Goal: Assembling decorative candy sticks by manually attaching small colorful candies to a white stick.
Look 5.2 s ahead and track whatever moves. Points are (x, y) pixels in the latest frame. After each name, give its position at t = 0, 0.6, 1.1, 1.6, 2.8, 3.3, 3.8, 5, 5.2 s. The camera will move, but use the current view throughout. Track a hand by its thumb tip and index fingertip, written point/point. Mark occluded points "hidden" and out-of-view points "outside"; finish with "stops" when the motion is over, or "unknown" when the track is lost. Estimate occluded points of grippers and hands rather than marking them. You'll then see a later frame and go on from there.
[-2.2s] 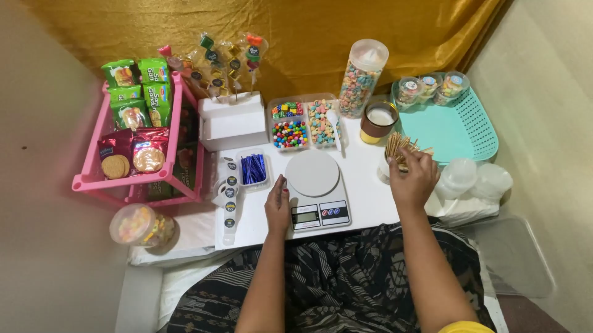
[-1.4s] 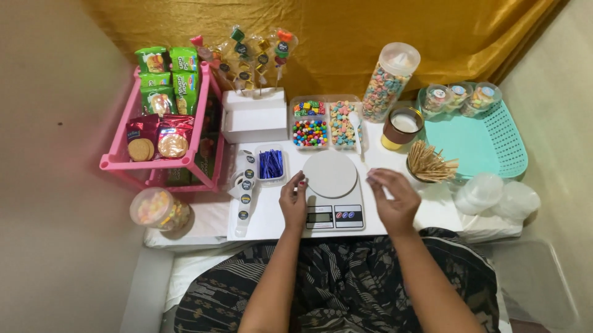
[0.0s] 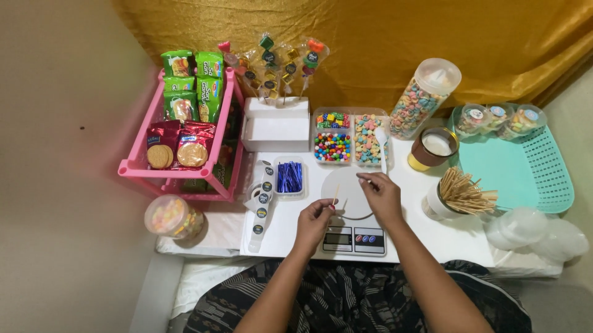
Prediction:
right hand: (361, 182)/(358, 177) (348, 123)/(344, 117) (344, 127)/(345, 120) (344, 173)/(343, 171) (344, 182)/(345, 179) (344, 183)/(344, 180) (341, 184)/(343, 180) (339, 186)/(340, 184) (340, 187)/(340, 185)

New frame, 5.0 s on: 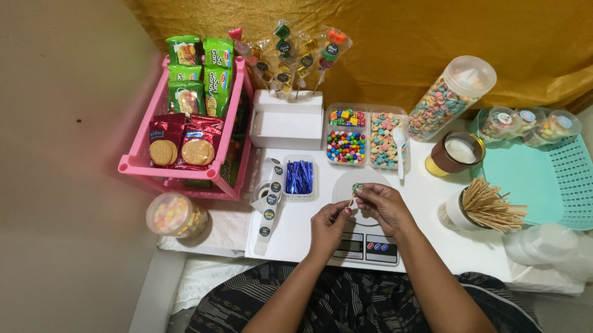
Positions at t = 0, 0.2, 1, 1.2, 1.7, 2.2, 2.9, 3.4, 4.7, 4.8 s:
thin wooden stick: (350, 204) (352, 205) (354, 205) (354, 205) (352, 206) (351, 203) (350, 203) (349, 200) (348, 192) (347, 191)
red dice candy: (348, 211) (349, 211) (353, 211) (353, 210) (351, 209) (349, 208) (348, 207) (347, 207) (347, 200) (345, 199)
green dice candy: (357, 189) (358, 189) (357, 191) (356, 191) (354, 194) (351, 198) (349, 197) (347, 199) (348, 192) (347, 191)
left hand: (348, 211)/(351, 204) (347, 212)/(351, 205) (354, 213)/(357, 210) (352, 212)/(354, 210) (350, 210)/(353, 209) (349, 210)/(351, 208) (349, 209)/(350, 206) (347, 208)/(350, 205) (347, 200)/(350, 200) (345, 200)/(348, 198)
right hand: (359, 192)/(358, 188) (359, 192)/(359, 190) (361, 192)/(359, 189) (357, 193)/(356, 191) (353, 198)/(353, 197) (351, 201)/(350, 200) (346, 200)/(346, 198) (347, 199)/(347, 197) (365, 117)/(367, 114) (365, 117)/(365, 114)

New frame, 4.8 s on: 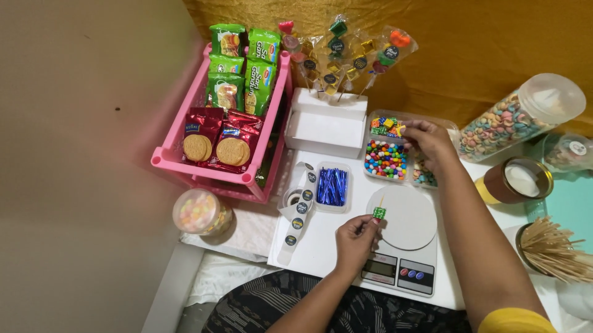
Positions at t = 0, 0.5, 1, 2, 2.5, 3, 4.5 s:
yellow dice candy: (401, 130) (389, 191) (390, 193) (389, 198) (389, 197) (391, 198) (386, 205)
right hand: (406, 131)/(406, 127) (393, 192)/(394, 187) (394, 195)/(395, 189) (387, 200)/(390, 192) (390, 200)/(391, 193) (392, 201)/(393, 193) (386, 209)/(386, 204)

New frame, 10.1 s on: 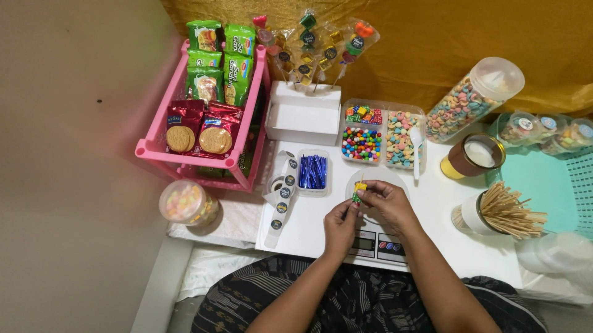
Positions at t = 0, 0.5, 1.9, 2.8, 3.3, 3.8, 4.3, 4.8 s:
blue dice candy: hidden hidden (362, 145) (359, 168) (355, 171) (353, 175) stops
right hand: (355, 194)/(358, 186) (376, 153)/(374, 150) (367, 144)/(364, 141) (362, 168)/(357, 160) (356, 174)/(353, 164) (355, 178)/(355, 164) (355, 177)/(354, 166) (355, 177)/(355, 171)

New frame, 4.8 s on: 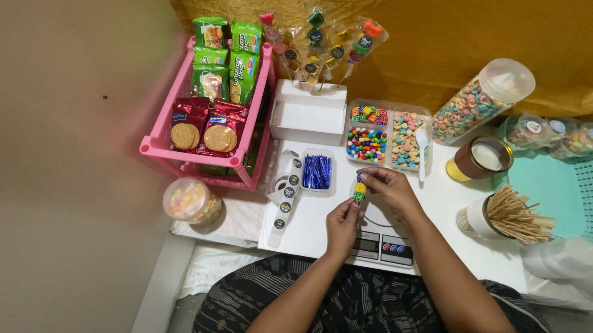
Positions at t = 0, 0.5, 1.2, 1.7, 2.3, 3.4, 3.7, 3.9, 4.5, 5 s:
right hand: (362, 178)/(362, 172) (356, 177)/(356, 169) (353, 191)/(357, 170) (356, 181)/(358, 169) (350, 192)/(354, 170) (356, 182)/(358, 169) (358, 180)/(358, 176) (358, 180)/(358, 178) (359, 182)/(360, 172) (492, 145)/(494, 143)

